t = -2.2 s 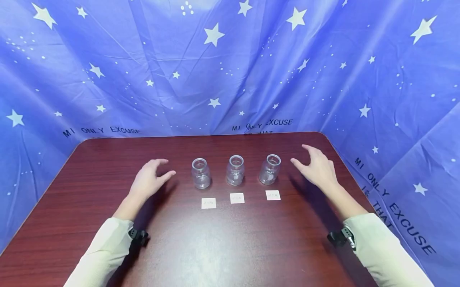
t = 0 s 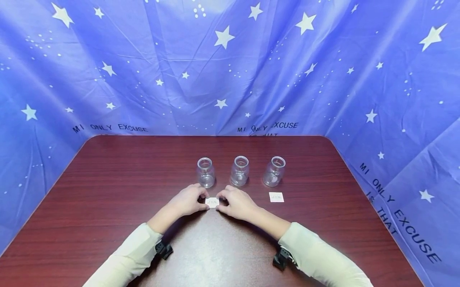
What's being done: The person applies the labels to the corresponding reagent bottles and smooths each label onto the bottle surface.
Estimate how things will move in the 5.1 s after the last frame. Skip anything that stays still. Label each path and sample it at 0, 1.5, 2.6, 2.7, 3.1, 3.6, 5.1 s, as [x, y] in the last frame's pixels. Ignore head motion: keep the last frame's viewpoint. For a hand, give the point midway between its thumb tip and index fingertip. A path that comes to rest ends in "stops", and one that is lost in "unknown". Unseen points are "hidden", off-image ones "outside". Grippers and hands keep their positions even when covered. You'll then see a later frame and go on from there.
small white adhesive label: [212, 203] [215, 196] [217, 195] [217, 197] [217, 197] [219, 198] [224, 189]
left hand: [210, 205] [209, 203] [218, 201] [219, 201] [220, 201] [220, 201] [216, 205]
right hand: [220, 205] [223, 201] [221, 201] [221, 201] [221, 201] [223, 199] [233, 192]

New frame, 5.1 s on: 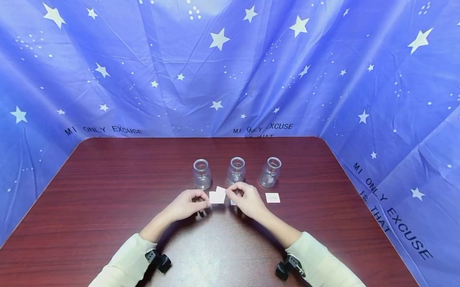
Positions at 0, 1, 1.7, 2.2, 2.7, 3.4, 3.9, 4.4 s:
white label backing paper: [216, 198] [212, 199] [207, 203] stops
left hand: [212, 206] [207, 207] [202, 211] [199, 213] [201, 208] [214, 198] [218, 198] [218, 196]

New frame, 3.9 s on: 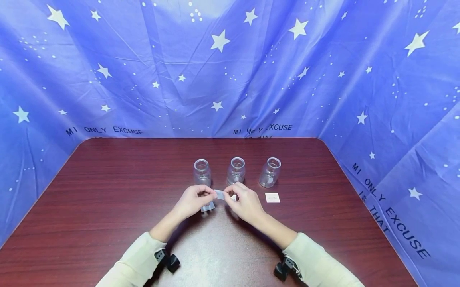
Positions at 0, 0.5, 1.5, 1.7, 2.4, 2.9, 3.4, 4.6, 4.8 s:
small white adhesive label: [219, 195] [218, 194] [220, 192] [219, 192] [215, 193] [211, 192] [207, 189] [204, 185] [204, 185]
left hand: [219, 197] [219, 196] [217, 196] [216, 196] [212, 196] [208, 195] [203, 192] [200, 189] [201, 189]
right hand: [228, 195] [224, 200] [224, 200] [229, 195] [225, 194] [221, 195] [217, 190] [213, 186] [213, 186]

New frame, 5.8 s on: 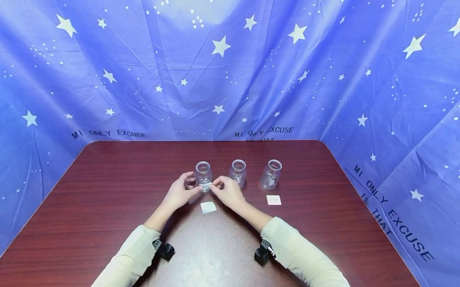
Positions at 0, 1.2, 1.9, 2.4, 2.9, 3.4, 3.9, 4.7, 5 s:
left hand: [200, 181] [201, 181] [201, 181] [200, 183] [201, 182] [198, 182] [199, 185] [224, 196] [231, 200]
right hand: [214, 187] [211, 179] [214, 177] [213, 181] [214, 180] [214, 180] [217, 187] [232, 192] [240, 197]

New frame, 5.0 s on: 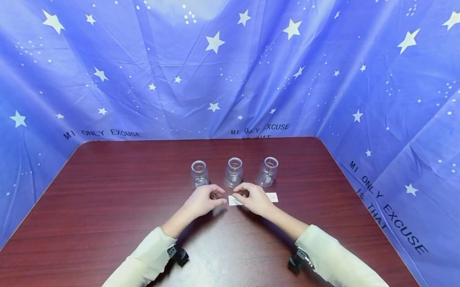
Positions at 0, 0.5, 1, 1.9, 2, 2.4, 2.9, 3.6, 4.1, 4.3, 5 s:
small white adhesive label: [235, 200] [235, 200] [235, 200] [236, 197] [236, 196] [236, 193] [235, 191] [233, 192] [233, 194] [234, 194] [237, 190]
right hand: [236, 195] [245, 200] [244, 202] [244, 200] [245, 199] [245, 197] [244, 193] [238, 198] [237, 198] [238, 196] [247, 191]

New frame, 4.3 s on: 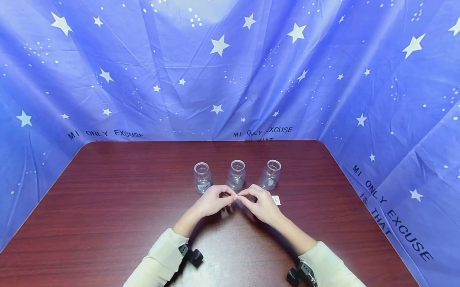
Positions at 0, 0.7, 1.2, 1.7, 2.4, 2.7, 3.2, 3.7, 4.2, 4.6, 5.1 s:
small white adhesive label: [236, 196] [240, 192] [243, 189] [248, 187] [249, 186] [251, 185] [252, 185] [250, 187] [248, 188] [247, 189] [245, 191]
white label backing paper: hidden hidden [239, 193] [240, 192] [241, 192] [242, 193] [243, 197] [239, 199] [239, 202] stops
left hand: [239, 200] [236, 198] [236, 200] [236, 199] [236, 200] [238, 201] [241, 203] [237, 206] [234, 209] [234, 210] [237, 202]
right hand: [241, 199] [250, 194] [253, 191] [257, 189] [259, 187] [262, 185] [263, 186] [261, 188] [259, 188] [258, 190] [256, 191]

